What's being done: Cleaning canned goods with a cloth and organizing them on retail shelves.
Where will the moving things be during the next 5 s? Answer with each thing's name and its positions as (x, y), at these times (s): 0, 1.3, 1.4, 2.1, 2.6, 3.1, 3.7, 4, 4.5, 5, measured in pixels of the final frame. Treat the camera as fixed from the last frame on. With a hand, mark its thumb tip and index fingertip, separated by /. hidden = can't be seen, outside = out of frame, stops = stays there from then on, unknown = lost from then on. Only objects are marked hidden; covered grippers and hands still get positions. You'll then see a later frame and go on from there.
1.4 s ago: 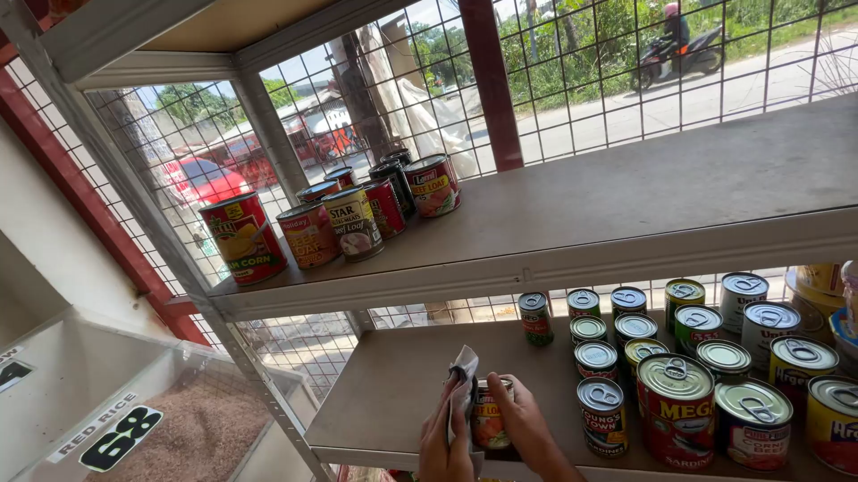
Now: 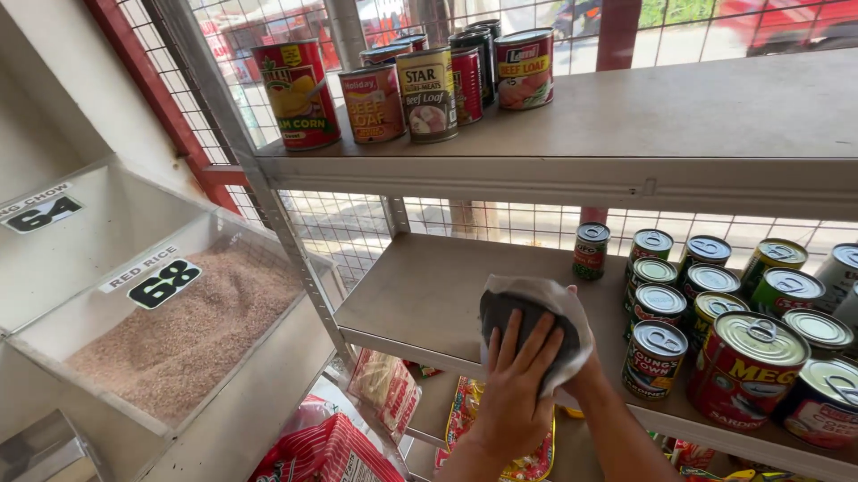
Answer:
grey and white cleaning cloth: (536, 328) (519, 314) (514, 327) (519, 321) (497, 319) (491, 328) (461, 333) (509, 317) (474, 321) (461, 342)
short red Lami beef loaf can: hidden hidden hidden hidden (528, 334) (530, 329) (523, 324) (555, 318) (523, 328) (519, 323)
left hand: (552, 388)/(562, 333) (543, 361)/(542, 306) (535, 381)/(541, 330) (539, 373)/(545, 321) (491, 328)/(500, 298) (504, 358)/(505, 322) (444, 335)/(468, 328) (529, 359)/(534, 319) (438, 306)/(482, 306) (418, 330)/(448, 300)
right hand: (560, 302)/(530, 323) (557, 300)/(525, 319) (559, 300)/(527, 317) (552, 296)/(525, 318) (548, 304)/(514, 322) (537, 305)/(521, 317) (544, 301)/(517, 313) (548, 300)/(521, 310) (539, 306)/(516, 318) (531, 304)/(513, 313)

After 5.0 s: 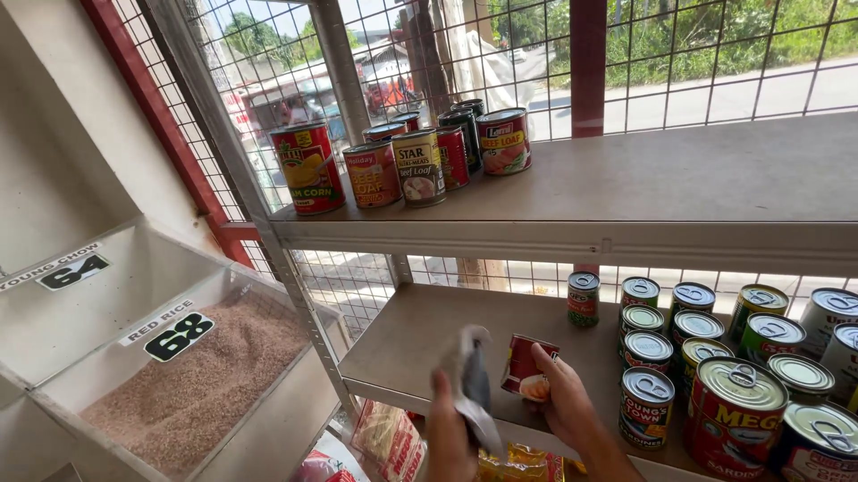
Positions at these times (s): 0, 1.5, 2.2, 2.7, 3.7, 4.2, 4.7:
grey and white cleaning cloth: (472, 386) (456, 353) (469, 358) (524, 415) (527, 352) (503, 361) (533, 417)
short red Lami beef loaf can: (530, 368) (519, 386) (527, 375) (524, 363) (527, 371) (529, 374) (523, 367)
left hand: (430, 372)/(460, 343) (469, 390)/(462, 344) (486, 393)/(475, 349) (523, 473)/(534, 425) (546, 405)/(544, 357) (507, 390)/(507, 358) (537, 457)/(548, 429)
right hand: (541, 350)/(524, 358) (517, 374)/(510, 368) (559, 346)/(520, 360) (548, 352)/(526, 362) (560, 351)/(531, 362) (559, 345)/(527, 361) (549, 353)/(527, 354)

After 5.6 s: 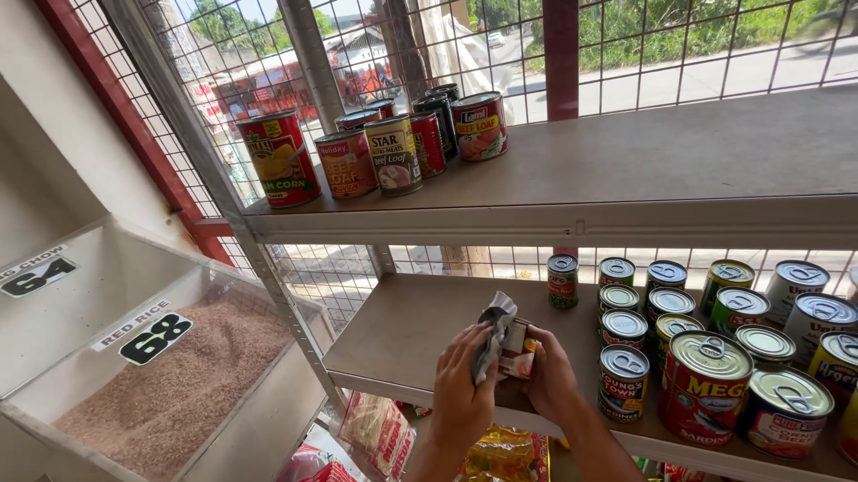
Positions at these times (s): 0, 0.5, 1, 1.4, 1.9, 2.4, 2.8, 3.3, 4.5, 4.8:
grey and white cleaning cloth: (492, 332) (518, 356) (502, 334) (451, 339) (457, 346) (459, 346) (460, 347) (458, 344) (469, 343) (472, 343)
short red Lami beef loaf can: (517, 349) (517, 355) (516, 361) (517, 343) (508, 360) (567, 312) (568, 319) (562, 312) stops
short red Lami beef loaf can: (480, 126) (480, 126) (480, 126) (480, 126) (480, 126) (480, 126) (480, 126) (480, 126) (479, 120) (470, 100)
left hand: (497, 366)/(495, 332) (510, 397)/(526, 376) (495, 352)/(500, 329) (467, 344)/(461, 335) (477, 348)/(468, 346) (475, 353)/(468, 347) (477, 355)/(467, 347) (473, 352)/(464, 345) (485, 354)/(474, 346) (489, 348)/(479, 345)
right hand: (533, 330)/(507, 335) (540, 323)/(506, 329) (539, 322)/(507, 331) (539, 318)/(513, 328) (495, 365)/(513, 326) (555, 314)/(584, 296) (561, 318)/(581, 292) (514, 341)/(518, 294) (478, 150)/(507, 121) (457, 136)/(481, 80)

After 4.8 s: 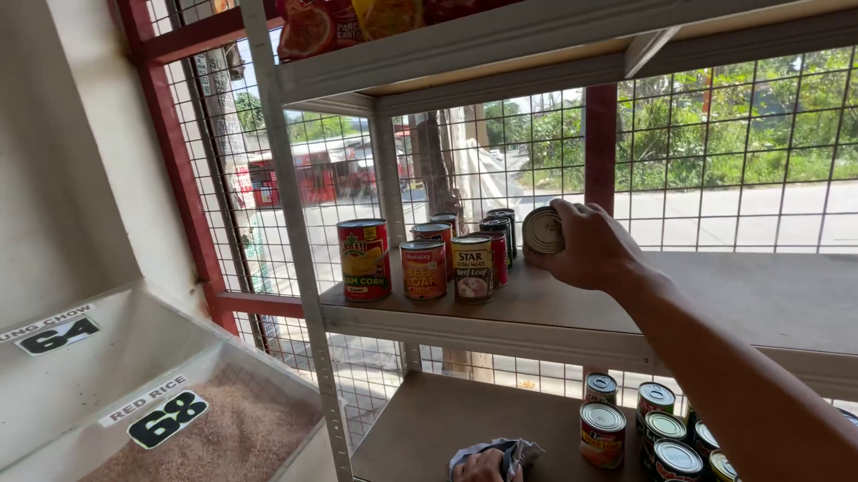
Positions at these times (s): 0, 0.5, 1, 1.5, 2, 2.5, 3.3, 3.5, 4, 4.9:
grey and white cleaning cloth: (496, 457) (462, 466) (492, 461) (540, 464) (542, 451) (493, 439) (521, 431) (575, 478) (498, 453) (565, 477)
short red Lami beef loaf can: (547, 230) (515, 456) (559, 472) (575, 472) outside (559, 474) (559, 478) (557, 477) (554, 476) hidden
left hand: (515, 464)/(504, 460) (521, 475)/(507, 447) (515, 465)/(493, 452) outside/(553, 455) outside/(557, 437) (482, 449)/(491, 439) (535, 465)/(527, 431) outside (495, 454)/(501, 440) outside
right hand: (531, 257)/(555, 216) (493, 480)/(526, 400) (566, 458)/(547, 463) (580, 447)/(553, 461) (571, 453)/(549, 465) (587, 438)/(554, 460) (585, 444)/(553, 458) (581, 445)/(550, 460) (572, 445)/(549, 462) (594, 437)/(555, 441)

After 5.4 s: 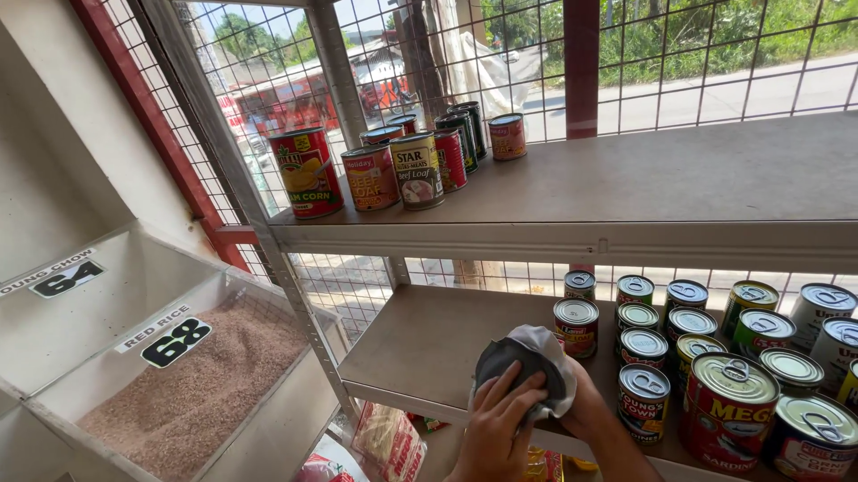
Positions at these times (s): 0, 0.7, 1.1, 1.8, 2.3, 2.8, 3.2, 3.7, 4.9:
grey and white cleaning cloth: (526, 372) (517, 388) (514, 353) (474, 346) (473, 354) (486, 359) (485, 362) (497, 362) (500, 343)
short red Lami beef loaf can: hidden hidden (543, 381) (529, 367) (528, 372) (533, 370) (536, 373) (548, 360) (538, 370)
left hand: (532, 418)/(543, 397) (533, 442)/(544, 417) (522, 386)/(526, 357) (482, 366)/(491, 356) (489, 382)/(500, 383) (489, 376)/(503, 375) (488, 381)/(505, 389) (499, 381)/(511, 367) (505, 371)/(507, 337)
right hand: (546, 346)/(524, 360) (544, 351)/(523, 355) (559, 340)/(524, 352) (534, 356)/(538, 366) (535, 367)/(524, 362) (544, 350)/(532, 358) (536, 356)/(527, 351) (562, 346)/(540, 351) (545, 350)/(532, 355)

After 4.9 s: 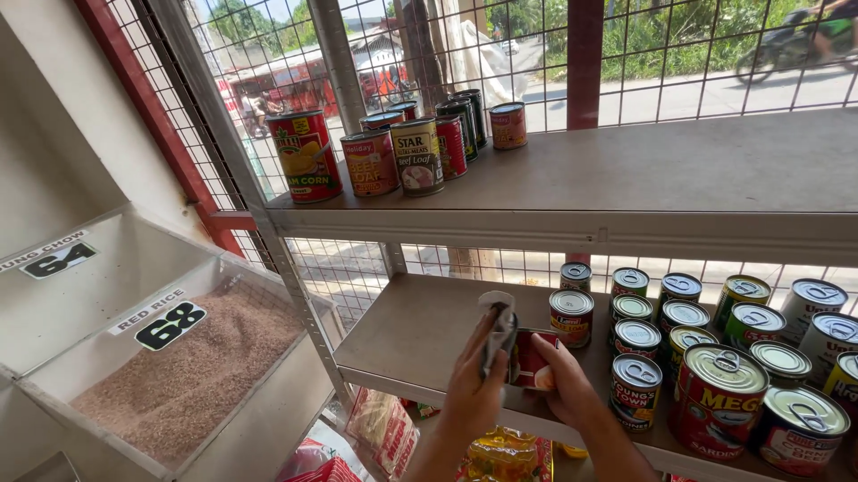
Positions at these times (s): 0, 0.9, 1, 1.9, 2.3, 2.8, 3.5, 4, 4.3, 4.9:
grey and white cleaning cloth: (497, 332) (493, 358) (482, 344) (496, 369) (515, 352) (489, 326) (504, 337) (489, 342) (492, 375) (499, 357)
left hand: (502, 359)/(505, 326) (490, 380)/(498, 352) (487, 362)/(485, 328) (497, 383)/(507, 387) (536, 383)/(534, 348) (507, 353)/(503, 320) (512, 364)/(508, 330) (498, 370)/(498, 337) (509, 400)/(511, 366) (516, 380)/(516, 348)
right hand: (541, 340)/(528, 345) (541, 336)/(522, 344) (537, 346)/(516, 346) (546, 330)/(522, 338) (550, 334)/(520, 342) (536, 339)/(514, 346) (537, 344)/(517, 348) (535, 342)/(527, 348) (551, 337)/(547, 356) (537, 339)/(525, 347)

